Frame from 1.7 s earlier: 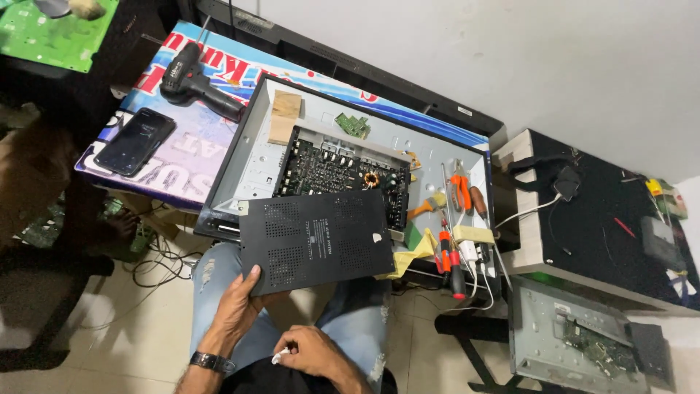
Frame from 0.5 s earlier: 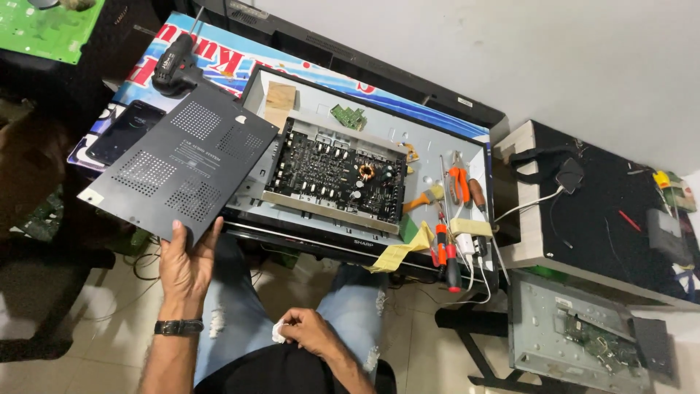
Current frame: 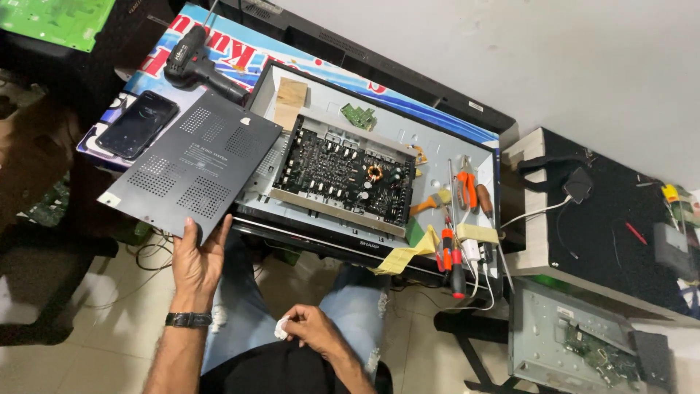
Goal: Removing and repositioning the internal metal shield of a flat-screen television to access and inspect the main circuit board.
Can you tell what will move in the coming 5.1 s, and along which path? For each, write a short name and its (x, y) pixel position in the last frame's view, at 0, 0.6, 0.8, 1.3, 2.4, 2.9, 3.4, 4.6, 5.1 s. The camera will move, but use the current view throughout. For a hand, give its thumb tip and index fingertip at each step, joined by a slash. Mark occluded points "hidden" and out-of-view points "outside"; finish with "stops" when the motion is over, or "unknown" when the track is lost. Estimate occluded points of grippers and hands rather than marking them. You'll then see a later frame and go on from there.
crumpled white tissue: (281, 328) (389, 225) (373, 221) (294, 199) (275, 211) (255, 202) (315, 220) (311, 228) (314, 226)
left hand: (191, 218)/(186, 223) (197, 219)/(191, 215) (202, 219)/(193, 216) (205, 221)/(199, 220) (202, 220)/(197, 221) (200, 216)/(193, 215) (202, 219)/(196, 220) (202, 216)/(194, 216) (204, 212)/(195, 211)
right hand: (282, 327)/(283, 326) (388, 230)/(389, 225) (375, 225)/(373, 222) (298, 201)/(295, 199) (275, 217)/(270, 212) (253, 207)/(254, 198) (323, 226)/(324, 215) (315, 233)/(310, 224) (316, 232)/(311, 227)

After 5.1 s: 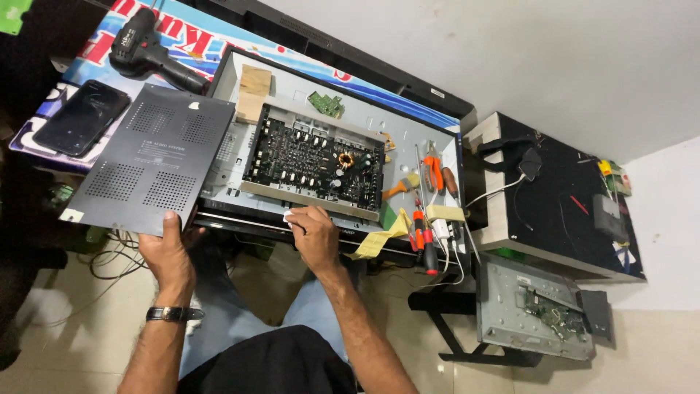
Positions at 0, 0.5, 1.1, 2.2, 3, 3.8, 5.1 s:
crumpled white tissue: (289, 218) (360, 210) (246, 188) (305, 201) (373, 219) (311, 218) (313, 218)
left hand: (171, 210)/(161, 210) (171, 221)/(162, 221) (172, 218)/(165, 218) (171, 223)/(164, 223) (172, 211)/(163, 239) (170, 212)/(162, 232) (171, 211)/(171, 226)
right hand: (291, 223)/(286, 218) (360, 213)/(360, 209) (249, 191)/(245, 188) (308, 207)/(305, 205) (372, 222)/(375, 220) (312, 217)/(310, 216) (313, 217)/(311, 214)

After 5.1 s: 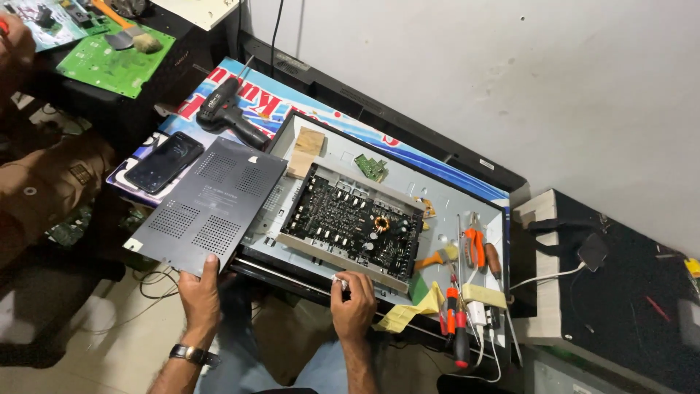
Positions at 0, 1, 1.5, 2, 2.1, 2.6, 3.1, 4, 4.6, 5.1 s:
dark gray perforated metal cover plate: (210, 206) (206, 204) (208, 206) (209, 206) (209, 206) (208, 205) (208, 205) (207, 207) (226, 165) (247, 155)
crumpled white tissue: (339, 281) (391, 381) (345, 296) (354, 295) (358, 292) (396, 390) (368, 284) stops
left hand: (211, 255)/(208, 269) (210, 256)/(207, 258) (210, 256)/(202, 247) (209, 255)/(206, 267) (210, 255)/(201, 275) (210, 255)/(202, 276) (210, 254)/(209, 260) (209, 256)/(199, 279) (232, 217)/(222, 236) (251, 193)/(238, 215)
right hand: (340, 280)/(337, 277) outside (351, 288)/(345, 281) (349, 289)/(352, 289) (355, 288)/(355, 285) (385, 384)/(376, 362) (361, 298)/(345, 290) stops

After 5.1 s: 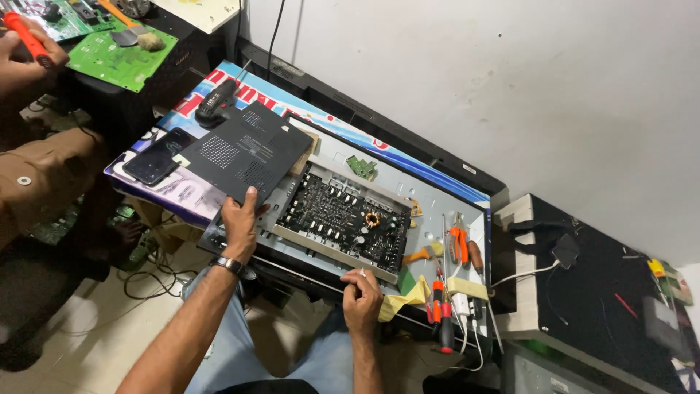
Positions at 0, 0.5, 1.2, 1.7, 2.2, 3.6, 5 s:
crumpled white tissue: (361, 273) (361, 273) (362, 273) (361, 273) hidden (372, 269) (285, 360)
left hand: (250, 187)/(236, 208) (255, 191)/(247, 199) (253, 202)/(251, 200) (263, 211)/(263, 210) (398, 313)/(378, 303) (291, 276)/(287, 244) (295, 274)/(292, 252)
right hand: (354, 286)/(342, 281) (353, 287)/(341, 281) (354, 286)/(341, 281) (354, 286)/(341, 281) (358, 286)/(359, 293) (371, 269)/(376, 256) (284, 356)/(282, 370)

